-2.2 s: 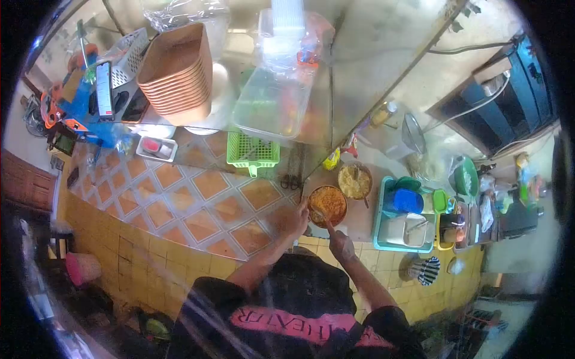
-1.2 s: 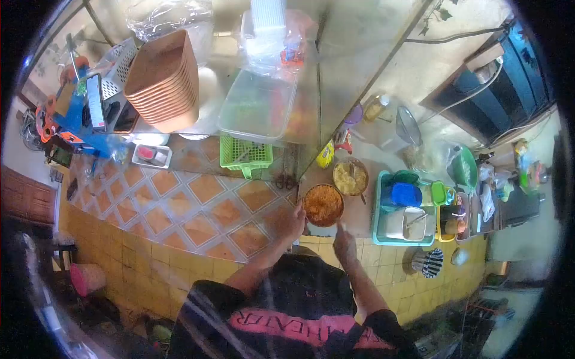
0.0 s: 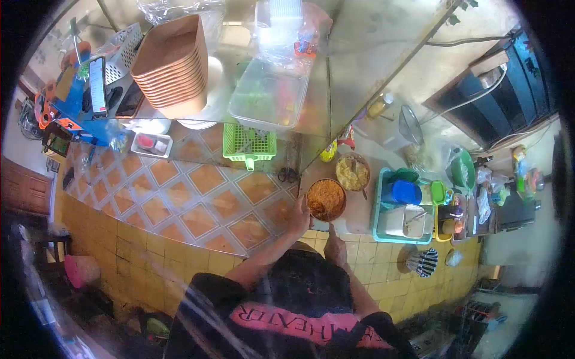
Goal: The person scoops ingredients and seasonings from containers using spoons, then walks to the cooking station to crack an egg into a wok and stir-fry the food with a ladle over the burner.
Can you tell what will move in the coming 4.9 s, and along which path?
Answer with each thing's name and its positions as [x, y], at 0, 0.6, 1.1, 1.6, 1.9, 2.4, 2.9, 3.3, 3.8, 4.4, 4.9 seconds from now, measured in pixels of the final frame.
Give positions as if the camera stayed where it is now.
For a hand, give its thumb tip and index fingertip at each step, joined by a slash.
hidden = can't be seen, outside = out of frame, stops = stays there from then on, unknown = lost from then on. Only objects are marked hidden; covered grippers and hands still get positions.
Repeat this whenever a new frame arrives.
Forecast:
metal spoon with chili paste: [325, 215] [346, 207] [344, 209] [346, 203] [335, 215] [339, 208] [340, 204] [334, 206] [330, 202] [338, 210] [341, 211]
right hand: [333, 237]/[335, 222] [345, 230]/[350, 213] [343, 230]/[346, 215] [347, 217]/[349, 204] [339, 228]/[338, 212] [339, 221]/[338, 205] [342, 216]/[340, 199] [341, 221]/[339, 204] [338, 217]/[334, 201] [347, 226]/[343, 212] [352, 227]/[350, 216]

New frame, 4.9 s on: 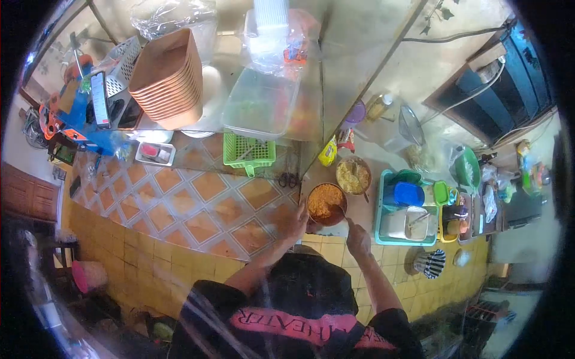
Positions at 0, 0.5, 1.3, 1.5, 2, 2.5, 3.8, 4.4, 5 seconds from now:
metal spoon with chili paste: [341, 215] [334, 220] [337, 215] [336, 216] [334, 217] [331, 219] [329, 211] [323, 217] [320, 222]
right hand: [353, 231]/[351, 220] [340, 237]/[338, 223] [346, 231]/[339, 216] [345, 233]/[340, 216] [341, 233]/[338, 218] [341, 235]/[336, 219] [335, 226]/[333, 212] [330, 234]/[327, 220] [327, 230]/[324, 223]

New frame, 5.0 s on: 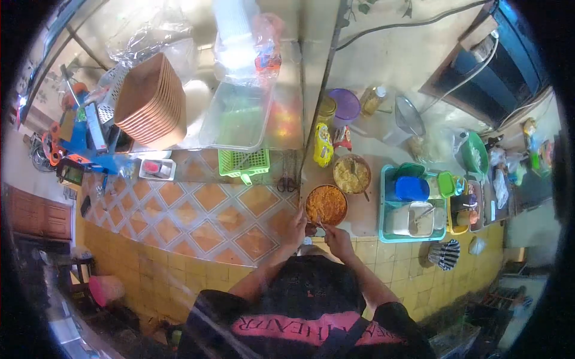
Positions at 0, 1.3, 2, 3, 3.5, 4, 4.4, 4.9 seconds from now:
metal spoon with chili paste: [320, 224] [328, 224] [426, 294] outside outside [451, 340] [418, 264] [320, 216]
left hand: [304, 219]/[301, 207] [300, 221]/[302, 216] [347, 268]/[348, 266] [414, 341]/[412, 338] [404, 332]/[405, 329] [397, 313]/[395, 310] [327, 303]/[325, 299] [309, 300]/[308, 296]
right hand: [327, 232]/[324, 225] [339, 230]/[334, 226] [423, 311]/[421, 306] outside outside [445, 348]/[444, 346] [426, 271]/[424, 268] [325, 220]/[317, 209]

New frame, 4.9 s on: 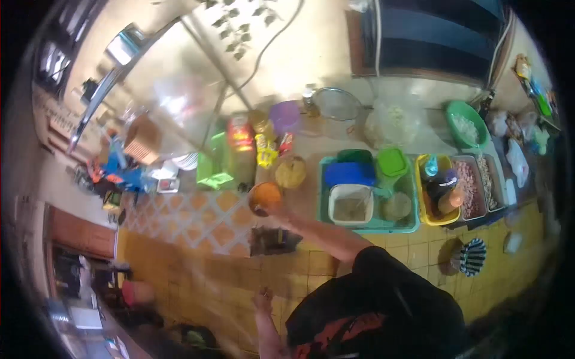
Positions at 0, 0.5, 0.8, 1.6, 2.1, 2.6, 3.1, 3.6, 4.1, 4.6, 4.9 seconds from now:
small metal seasoning spoon: hidden hidden hidden [375, 216] outside hidden outside [385, 245] hidden hidden hidden
left hand: [259, 287]/[262, 284] [265, 225]/[270, 225] [253, 245]/[257, 246] [278, 273]/[278, 276] [341, 272]/[336, 274] [384, 318]/[381, 318] [388, 329]/[385, 330] [347, 298]/[349, 291] [384, 296]/[382, 295] [455, 357]/[454, 355] outside
right hand: [267, 213]/[262, 203] [359, 211]/[361, 212] [354, 204]/[355, 205] [394, 227]/[391, 225] outside unknown

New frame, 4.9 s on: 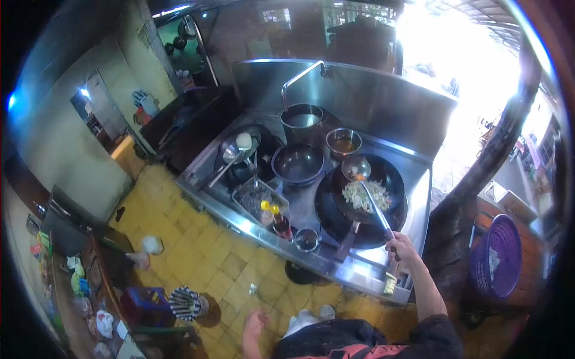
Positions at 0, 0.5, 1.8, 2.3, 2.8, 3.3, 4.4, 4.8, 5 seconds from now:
long-handled metal ladle: [374, 204] [317, 123] [358, 154] [390, 211] [384, 213] [379, 217] [389, 225] [385, 211] [387, 211]
black wok with handle: [367, 190] [367, 190] [367, 190] [367, 190] [367, 190] [366, 190] [363, 207] [365, 192] [364, 192]
left hand: [257, 309]/[259, 309] [260, 288]/[261, 287] [269, 266]/[271, 266] [278, 278]/[279, 277] [319, 267]/[319, 271] [349, 248]/[347, 251] [353, 267]/[352, 271] [354, 248]/[352, 250] [358, 245]/[355, 245]
right hand: [387, 244]/[388, 239] [324, 138]/[326, 137] [381, 190]/[381, 191] [389, 252]/[389, 251] [392, 257]/[395, 250] [392, 258]/[394, 244] [409, 276]/[410, 258] [395, 262]/[397, 246] [399, 258]/[403, 243]

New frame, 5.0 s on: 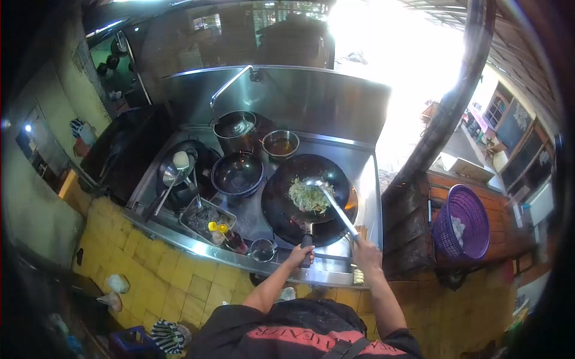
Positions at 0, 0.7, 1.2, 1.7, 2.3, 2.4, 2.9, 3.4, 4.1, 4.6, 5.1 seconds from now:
long-handled metal ladle: [337, 207] [323, 218] [334, 225] [348, 217] [350, 216] [335, 219] [322, 218] [333, 229] [335, 209] [331, 222] [325, 222]
black wok with handle: [310, 190] [309, 189] [310, 204] [312, 201] [311, 190] [311, 190] [310, 190] [311, 208] [313, 191] [312, 188] [316, 184]
left hand: [315, 245]/[312, 246] [316, 246]/[314, 249] [323, 267]/[324, 273] [319, 266]/[318, 271] [313, 245]/[310, 247] [314, 246]/[311, 247] [318, 241]/[316, 246] [325, 270]/[326, 278] [312, 247]/[309, 248] [312, 247]/[309, 249] [316, 244]/[314, 248]
right hand: [360, 250]/[360, 234] [351, 259]/[348, 248] [371, 263]/[369, 249] [378, 262]/[379, 244] [357, 256]/[362, 248] [338, 256]/[341, 253] [349, 256]/[347, 246] [368, 268]/[367, 251] [355, 255]/[358, 239] [336, 254]/[338, 247] [343, 257]/[344, 250]

